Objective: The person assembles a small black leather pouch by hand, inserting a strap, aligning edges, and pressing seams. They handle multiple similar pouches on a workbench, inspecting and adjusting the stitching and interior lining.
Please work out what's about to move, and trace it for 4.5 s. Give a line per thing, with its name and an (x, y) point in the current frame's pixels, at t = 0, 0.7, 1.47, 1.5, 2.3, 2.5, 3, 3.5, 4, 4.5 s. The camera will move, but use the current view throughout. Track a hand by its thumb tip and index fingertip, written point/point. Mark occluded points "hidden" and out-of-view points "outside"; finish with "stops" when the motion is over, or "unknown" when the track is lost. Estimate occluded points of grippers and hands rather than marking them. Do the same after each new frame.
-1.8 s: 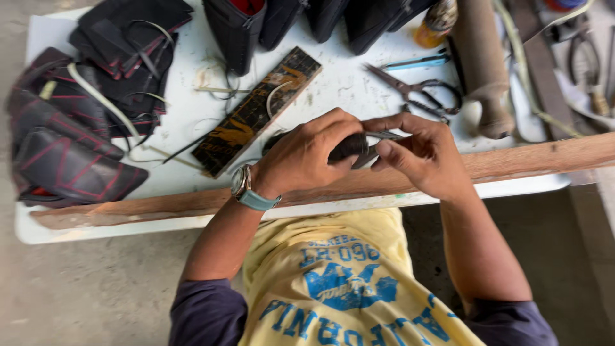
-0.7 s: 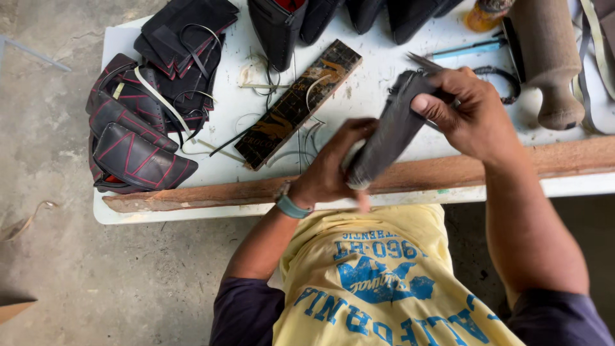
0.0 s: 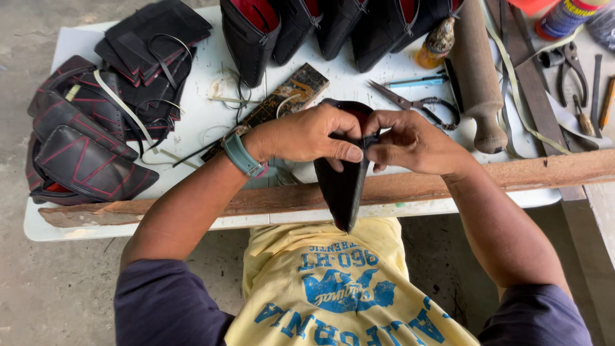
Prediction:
black leather pouch with red lining: (343, 171) (333, 166) (331, 166) (332, 163) (347, 136) (346, 135) (349, 132) (348, 137) (347, 144) (348, 147)
left hand: (365, 158)/(357, 155) (339, 156)/(333, 153) (331, 151)/(325, 142) (332, 153)/(326, 141) (361, 161)/(366, 155) (360, 199)/(364, 190) (351, 122)/(334, 85) (347, 130)/(339, 99) (346, 118)/(336, 89) (347, 117)/(338, 96)
right hand: (367, 157)/(360, 145) (355, 153)/(354, 156) (343, 151)/(345, 148) (342, 153)/(344, 148) (368, 139)/(373, 93) (362, 142)/(368, 96) (358, 130)/(362, 98) (359, 118)/(364, 99) (355, 115)/(358, 103) (355, 120)/(360, 108)

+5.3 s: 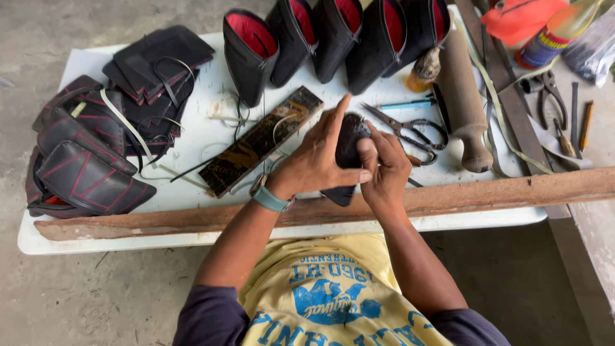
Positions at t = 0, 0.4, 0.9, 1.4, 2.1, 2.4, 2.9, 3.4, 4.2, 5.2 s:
black leather pouch with red lining: (348, 154) (352, 163) (345, 158) (346, 155) (348, 157) (348, 156) (351, 158) (348, 157) (321, 160) (322, 174)
left hand: (360, 180)/(342, 104) (344, 192)/(356, 143) (345, 196)/(350, 146) (340, 197)/(345, 156) (340, 198)/(344, 157) (343, 196)/(345, 155) (344, 195)/(345, 157) (347, 197)/(344, 160) (325, 192)/(311, 142) (326, 236)/(329, 171)
right hand: (361, 148)/(367, 130) (360, 183)/(381, 131) (354, 188)/(356, 164) (358, 189)/(356, 176) (354, 196)/(356, 178) (353, 194)/(356, 175) (354, 193)/(356, 172) (354, 193)/(355, 174) (347, 188)/(349, 168) (344, 213)/(346, 195)

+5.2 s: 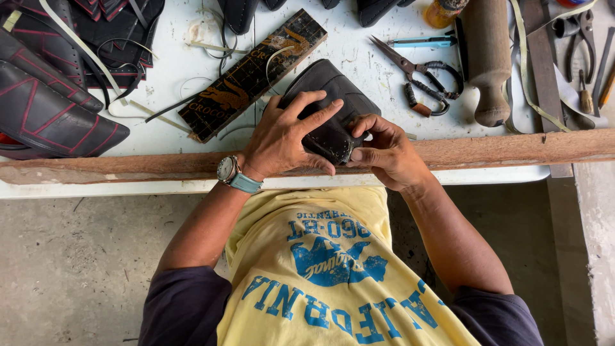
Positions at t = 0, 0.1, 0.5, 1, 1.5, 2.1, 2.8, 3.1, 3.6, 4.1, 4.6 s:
black leather pouch with red lining: (332, 108) (332, 109) (337, 101) (339, 102) (324, 108) (315, 113) (317, 116) (314, 118) (312, 116) (315, 111) (318, 98)
left hand: (333, 181)/(340, 103) (333, 181)/(341, 103) (339, 178)/(347, 107) (337, 180)/(344, 109) (325, 106)/(320, 68) (327, 86)/(329, 54) (322, 91)/(326, 59) (324, 94)/(324, 63) (316, 100)/(321, 63) (312, 103)/(318, 59) (334, 143)/(330, 63)
right hand: (354, 155)/(358, 135) (353, 158)/(359, 135) (348, 159)/(358, 136) (355, 156)/(361, 134) (364, 99)/(359, 86) (340, 88)/(338, 72) (335, 90)/(335, 76) (333, 92)/(335, 79) (331, 99)/(333, 76) (324, 99)/(333, 79) (347, 98)/(343, 84)

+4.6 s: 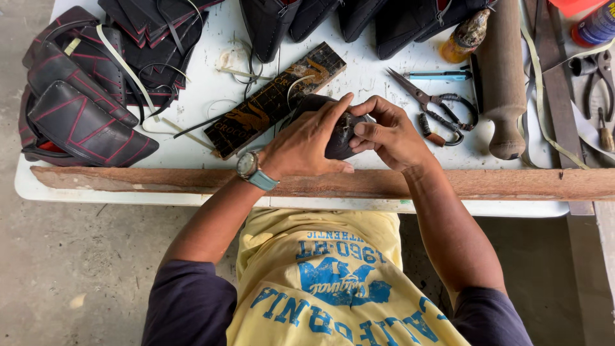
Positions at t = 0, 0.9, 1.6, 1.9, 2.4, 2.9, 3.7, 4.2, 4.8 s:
black leather pouch with red lining: (332, 127) (330, 129) (335, 117) (339, 111) (327, 130) (329, 132) (324, 134) (341, 133) (344, 136)
left hand: (345, 169)/(344, 96) (338, 166)/(339, 101) (340, 164)/(345, 115) (342, 149)/(347, 112) (330, 140)/(349, 113) (338, 148)/(350, 122) (328, 126)/(347, 108) (343, 143)/(340, 98) (315, 125)/(306, 88)
right hand: (359, 128)/(356, 116) (370, 140)/(361, 125) (354, 143)/(359, 130) (343, 125)/(352, 115) (353, 137)/(353, 116) (351, 142)/(356, 125) (356, 120)/(353, 105) (349, 123)/(350, 87) (364, 125)/(381, 57)

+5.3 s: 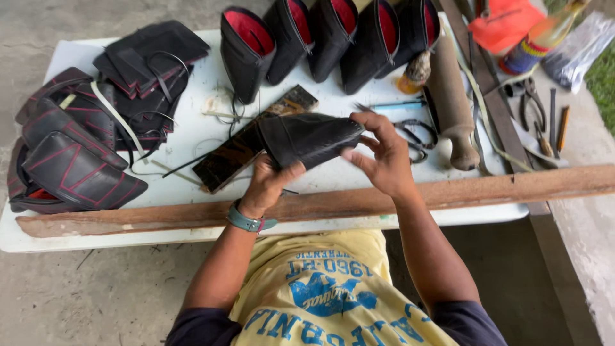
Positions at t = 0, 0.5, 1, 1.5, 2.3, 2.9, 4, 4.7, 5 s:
black leather pouch with red lining: (306, 140) (304, 177) (301, 180) (286, 180) (291, 177) (290, 172) (296, 168) (301, 176) (301, 176)
left hand: (302, 168)/(306, 150) (321, 189)/(324, 153) (329, 181)/(328, 156) (320, 182)/(321, 168) (322, 177)/(323, 162) (296, 155)/(318, 145) (326, 177)/(327, 160) (332, 187)/(333, 164) (328, 187)/(331, 164)
right hand: (343, 161)/(354, 119) (340, 172)/(350, 131) (337, 174)/(348, 131) (323, 180)/(333, 150) (302, 188)/(331, 134) (319, 175)/(332, 131) (376, 175)/(350, 155) (365, 201)/(346, 175) (370, 187)/(352, 155)

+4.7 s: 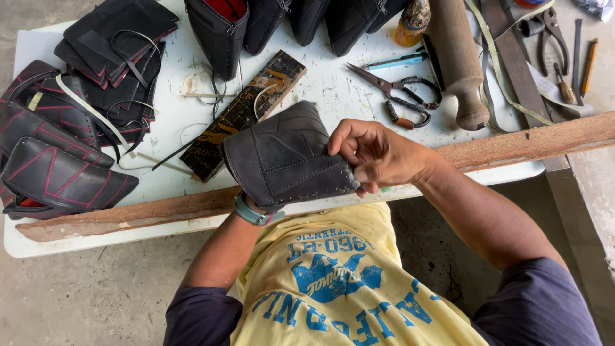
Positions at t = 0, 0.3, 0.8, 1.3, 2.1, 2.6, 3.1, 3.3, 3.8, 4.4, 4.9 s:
black leather pouch with red lining: (286, 159) (288, 157) (292, 150) (295, 144) (157, 179) (278, 100) (260, 87) (262, 98) (353, 132) (344, 128) (344, 128)
long pale thin strip: (209, 95) (209, 95) (209, 95) (209, 95) (209, 95) (209, 95) (209, 95) (209, 95) (209, 95) (213, 93) (183, 86)
short pale strip scrap: hidden hidden hidden (313, 46) (278, 78) hidden hidden hidden (212, 137) stops
left hand: (323, 167)/(323, 140) (320, 166)/(322, 140) (282, 130)/(291, 113) (314, 107)/(294, 54) (93, 164)/(98, 109) (318, 112)/(308, 72) (226, 41)/(231, 41) (220, 40)/(238, 52) (191, 100)/(191, 97) (192, 96)/(196, 92) (171, 84)/(171, 88)
right hand: (358, 182)/(335, 154) (362, 167)/(341, 130) (333, 152)/(316, 100) (306, 164)/(305, 73) (286, 90)/(278, 72) (348, 82)/(348, 71) (341, 137)/(328, 78) (307, 125)/(322, 59) (385, 83)/(375, 75) (360, 72)/(369, 42) (205, 92)/(208, 79)

